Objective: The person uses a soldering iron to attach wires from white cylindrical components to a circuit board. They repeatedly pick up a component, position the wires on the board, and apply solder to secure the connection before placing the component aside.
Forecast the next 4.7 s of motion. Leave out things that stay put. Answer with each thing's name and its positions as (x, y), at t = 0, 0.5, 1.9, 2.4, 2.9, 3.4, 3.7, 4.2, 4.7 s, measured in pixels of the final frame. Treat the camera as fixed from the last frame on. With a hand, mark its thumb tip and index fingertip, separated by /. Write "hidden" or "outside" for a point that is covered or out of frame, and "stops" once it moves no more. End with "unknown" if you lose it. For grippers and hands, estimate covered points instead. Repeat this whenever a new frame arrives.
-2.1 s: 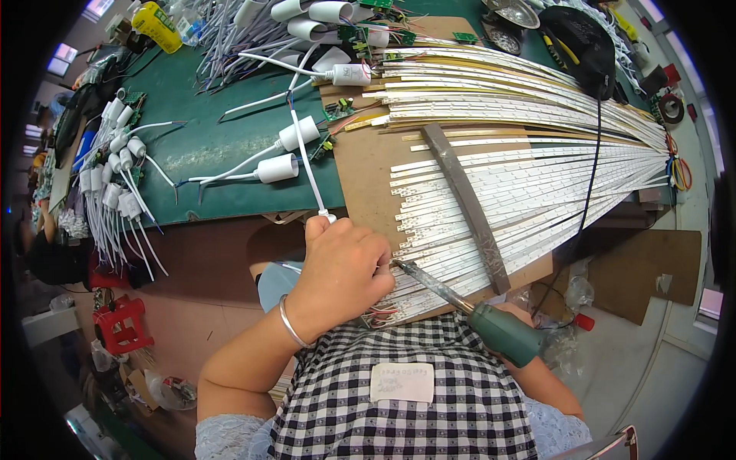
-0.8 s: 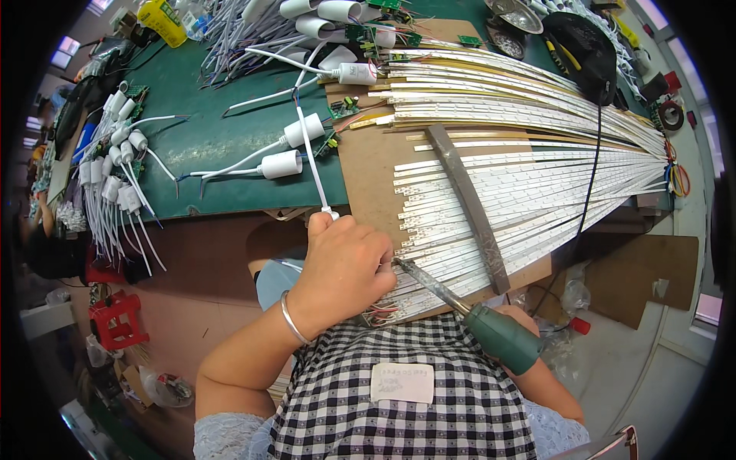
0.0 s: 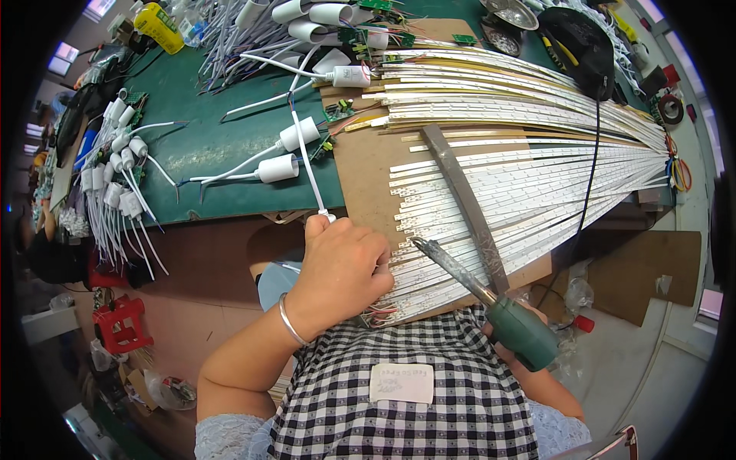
green soldering gun: (505, 313) (504, 312) (520, 291) (529, 280) (532, 285) (529, 290) (516, 300) (503, 311) (506, 307)
white cylindrical component with cable and circuit board: (329, 219) (328, 218) (329, 236) (331, 241) hidden hidden hidden hidden hidden
white cylindrical component with cable and circuit board: (278, 169) (278, 169) (278, 169) (278, 169) (294, 204) (284, 207) (297, 229) (299, 227) (308, 231)
left hand: (376, 266)/(376, 268) (378, 269)/(374, 268) (314, 223)/(328, 217) (291, 251)/(283, 218) (334, 216)/(348, 193) (371, 223)/(371, 215) (378, 258)/(378, 254) (378, 259)/(379, 254) (380, 272)/(383, 269)
right hand: (485, 339)/(486, 311) (487, 341)/(487, 311) (501, 328)/(497, 290) (512, 317)/(501, 283) (515, 320)/(503, 286) (512, 325)/(504, 287) (498, 335)/(493, 304) (490, 339)/(490, 314) (490, 335)/(485, 324)

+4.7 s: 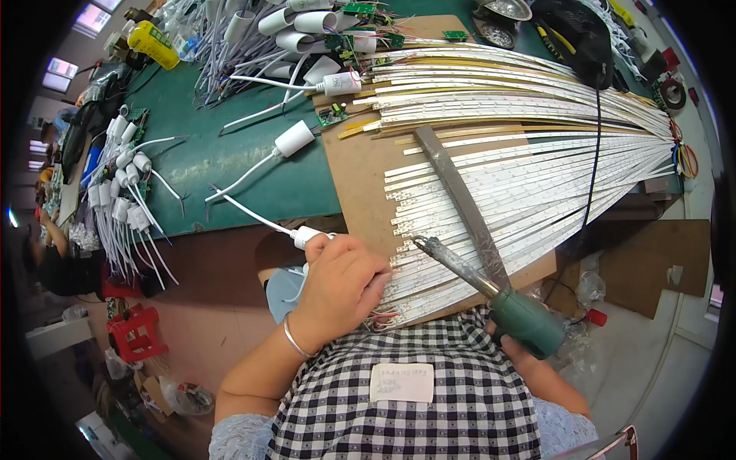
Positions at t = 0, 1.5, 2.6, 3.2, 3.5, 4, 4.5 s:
green soldering gun: (511, 307) (495, 319) (490, 319) (500, 222) (480, 220) stops
left hand: (381, 275)/(383, 273) (378, 265)/(376, 262) stops
right hand: (494, 335)/(490, 324) (481, 333)/(486, 315) (479, 329)/(476, 314) (491, 283)/(477, 222) (465, 278)/(460, 217) (455, 285)/(453, 222) (461, 282)/(458, 221)

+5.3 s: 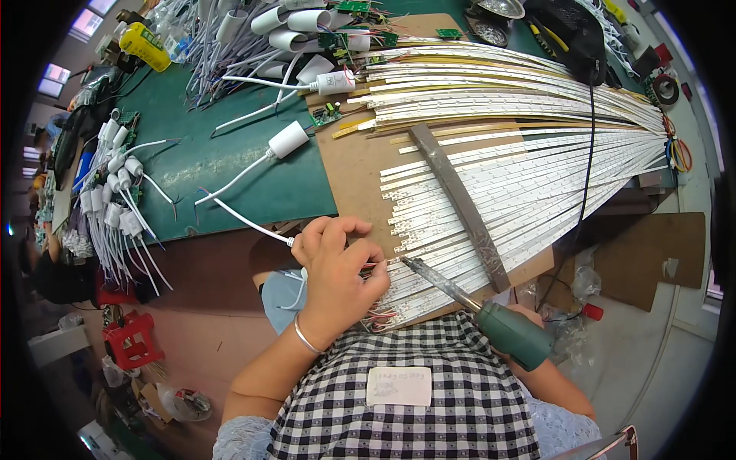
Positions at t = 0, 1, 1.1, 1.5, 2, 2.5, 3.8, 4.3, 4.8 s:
green soldering gun: (495, 320) (503, 318) (505, 315) (527, 254) (486, 211) (477, 216) (492, 311) hidden hidden
right hand: (480, 343)/(485, 313) (488, 338)/(488, 314) (490, 338)/(488, 315) (513, 304)/(497, 253) (478, 272)/(464, 213) (467, 275)/(457, 213) (482, 333)/(478, 319) (705, 300)/(713, 271) unknown

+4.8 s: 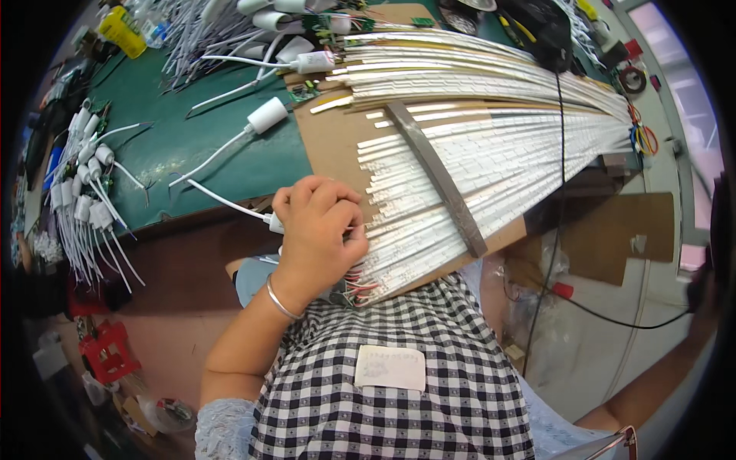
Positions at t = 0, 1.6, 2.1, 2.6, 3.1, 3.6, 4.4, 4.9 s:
green soldering gun: hidden (492, 268) (454, 190) (443, 194) (441, 195) (441, 196) (472, 290) (466, 292)

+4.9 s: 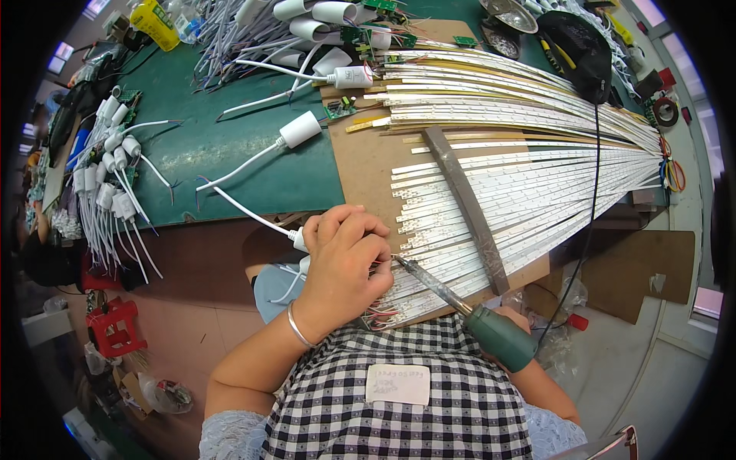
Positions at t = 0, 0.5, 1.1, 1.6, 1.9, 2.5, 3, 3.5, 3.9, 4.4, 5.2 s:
green soldering gun: (483, 323) (505, 321) (519, 305) (542, 281) (531, 236) (523, 221) (512, 207) (549, 276) stops
white cylindrical component with cable and circuit board: (300, 239) (299, 240) (297, 237) (307, 243) (314, 246) (314, 246) (314, 246) (314, 246) (314, 246) (293, 266) (297, 258)
white cylindrical component with cable and circuit board: (300, 129) (300, 129) (300, 129) (300, 129) (300, 129) (300, 129) (300, 129) (300, 129) (300, 129) (300, 129) (242, 164)
left hand: (377, 264)/(378, 262) (374, 264)/(374, 261) (371, 266)/(372, 262) (303, 324)/(375, 179) (317, 399)/(491, 244) (371, 426)/(501, 293) (413, 433)/(513, 287) outside/(146, 352) unknown
right hand: (468, 336)/(474, 317) (492, 322)/(481, 319) (503, 327)/(487, 316) (527, 316)/(511, 283) (535, 309)/(516, 276) (535, 308)/(515, 278) (535, 310)/(517, 280) (536, 310)/(516, 277) stops

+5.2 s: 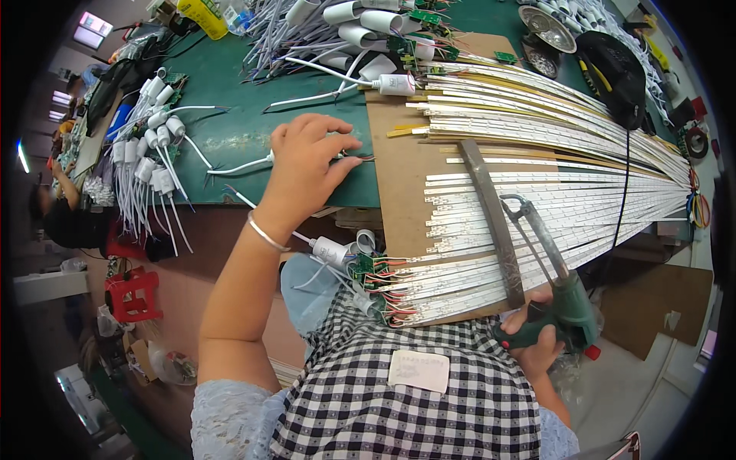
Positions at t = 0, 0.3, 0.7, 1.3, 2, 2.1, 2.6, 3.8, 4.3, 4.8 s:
green soldering gun: (567, 292) (567, 292) (556, 300) (527, 320) (503, 328) (503, 329) (498, 329) (498, 330) (523, 325) (529, 318)
white cylindrical component with cable and circuit board: (287, 154) (286, 154) (331, 194) (341, 220) (337, 224) stops
left hand: (347, 160)/(351, 144) (356, 162)/(353, 156) (396, 234)/(395, 230) (409, 263)/(409, 258) stops
right hand: (551, 326)/(536, 290) (550, 326)/(535, 292) (537, 335)/(525, 298) (509, 348)/(503, 320) (501, 333)/(492, 320) (505, 325)/(489, 324) (501, 325)/(487, 323) (503, 355)/(490, 331) (504, 344)/(499, 324) (511, 340)/(502, 326)

